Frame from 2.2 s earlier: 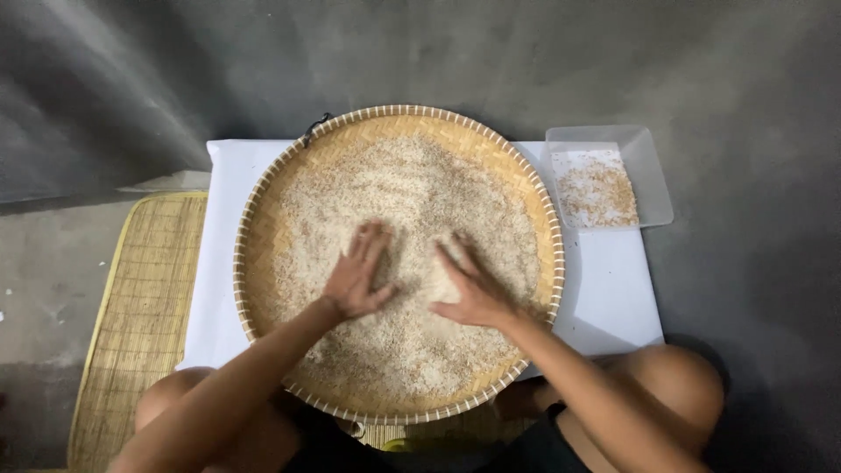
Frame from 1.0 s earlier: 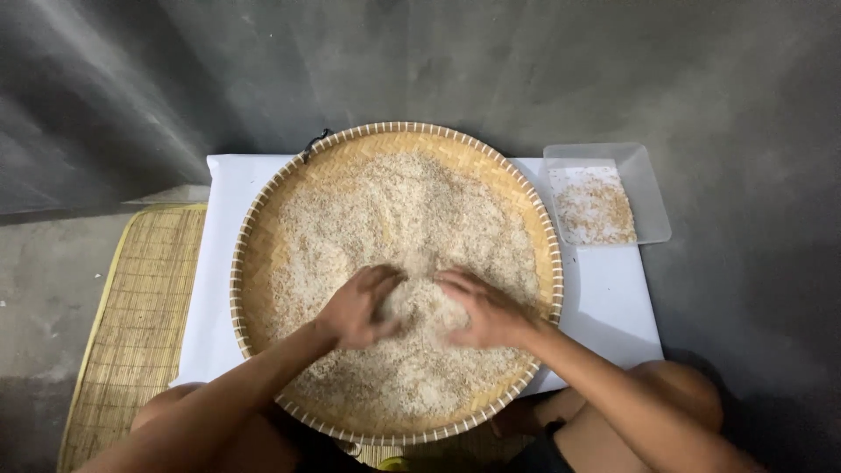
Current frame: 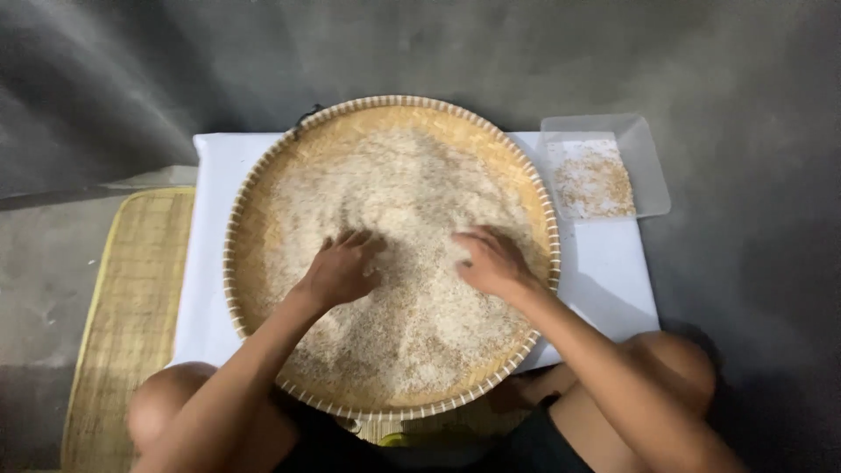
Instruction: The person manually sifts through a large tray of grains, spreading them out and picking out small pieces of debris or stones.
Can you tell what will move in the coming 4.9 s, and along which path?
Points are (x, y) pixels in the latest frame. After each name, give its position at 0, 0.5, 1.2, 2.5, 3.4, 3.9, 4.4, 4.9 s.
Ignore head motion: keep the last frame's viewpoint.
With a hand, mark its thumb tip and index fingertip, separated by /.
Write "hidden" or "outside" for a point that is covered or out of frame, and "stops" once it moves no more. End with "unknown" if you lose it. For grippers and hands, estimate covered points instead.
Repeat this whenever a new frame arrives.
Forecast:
left hand: (382, 279)/(386, 248) (403, 250)/(401, 255) (382, 228)/(386, 227) (398, 242)/(399, 242) (393, 282)/(395, 282) (396, 252)/(402, 255) (391, 290)/(394, 293) (384, 242)/(392, 246)
right hand: (457, 264)/(450, 239) (440, 248)/(435, 246) (418, 264)/(417, 262) (396, 300)/(394, 297) (407, 300)/(418, 304) (438, 255)/(429, 247) (429, 269)/(418, 266) (412, 292)/(414, 294)

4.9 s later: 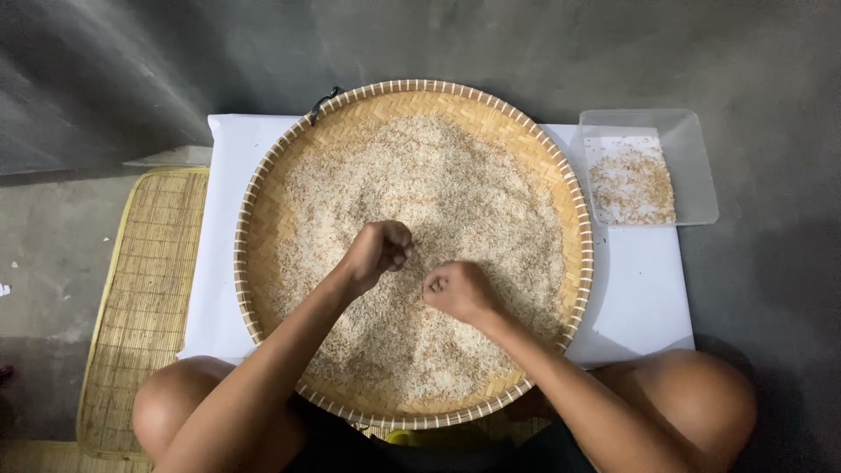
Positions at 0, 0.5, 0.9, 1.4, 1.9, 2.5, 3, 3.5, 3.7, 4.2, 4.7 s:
left hand: (403, 238)/(410, 242) (403, 285)/(402, 297) (420, 286)/(417, 283) (410, 282)/(413, 284) (418, 253)/(421, 258) (424, 254)/(424, 263) (418, 280)/(420, 280) (407, 242)/(417, 243) (420, 252)/(426, 257) (413, 279)/(415, 282) (416, 286)/(417, 284)
right hand: (428, 292)/(430, 293) (452, 264)/(445, 260) (451, 279)/(438, 272) (443, 280)/(444, 277) (446, 282)/(444, 278) (434, 286)/(441, 286) (463, 261)/(451, 256) (437, 288)/(437, 284) (436, 277)/(438, 276) (463, 258)/(453, 253) (459, 291)/(460, 297)

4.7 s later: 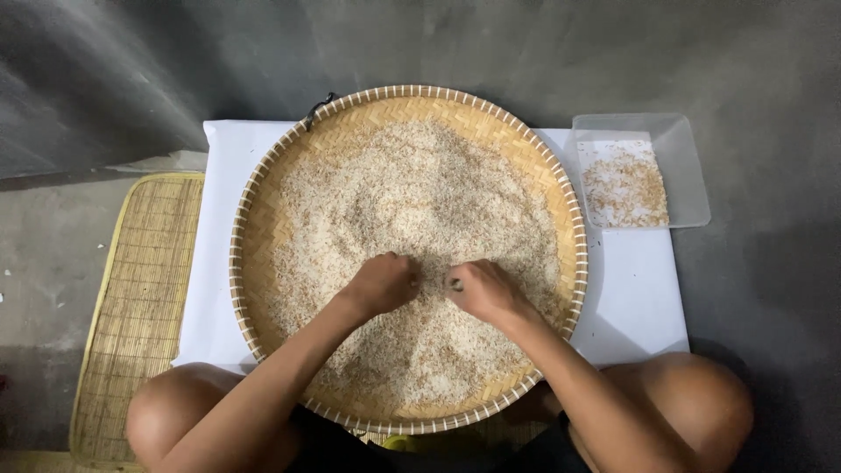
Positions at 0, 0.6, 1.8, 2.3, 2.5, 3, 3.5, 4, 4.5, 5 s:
left hand: (410, 289)/(412, 287) (410, 238)/(413, 248) (418, 253)/(420, 262) (408, 298)/(405, 290) (416, 294)/(414, 292) (397, 241)/(408, 243) (397, 252)/(399, 249) (402, 275)/(404, 278) (417, 249)/(422, 255) (410, 255)/(413, 258)
right hand: (454, 293)/(454, 299) (449, 281)/(440, 279) (438, 287)/(439, 287) (462, 275)/(456, 273) (458, 278)/(448, 279) (436, 286)/(435, 283) (452, 268)/(442, 265) (442, 282)/(438, 284) (431, 296)/(437, 298) (429, 276)/(425, 276)

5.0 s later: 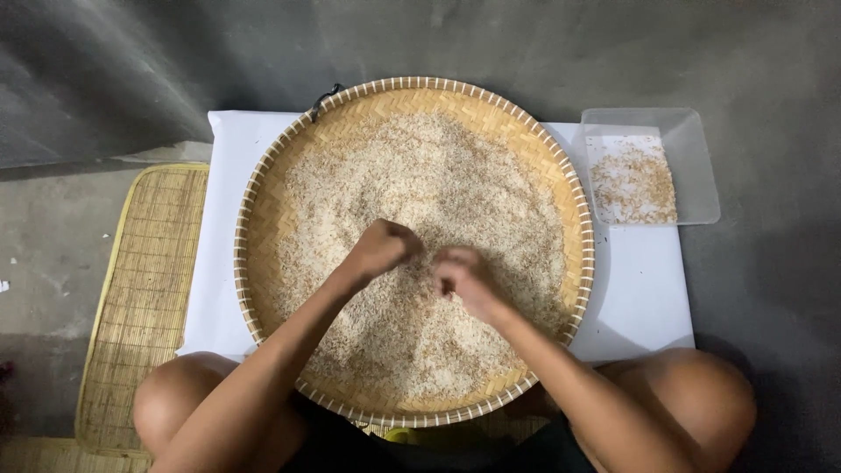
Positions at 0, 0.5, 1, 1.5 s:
left hand: (415, 250)/(418, 253) (410, 292)/(412, 290) (421, 272)/(418, 269) (415, 292)/(412, 290)
right hand: (434, 272)/(430, 271) (450, 279)/(438, 276) (431, 281)/(429, 278) (453, 271)/(442, 265)

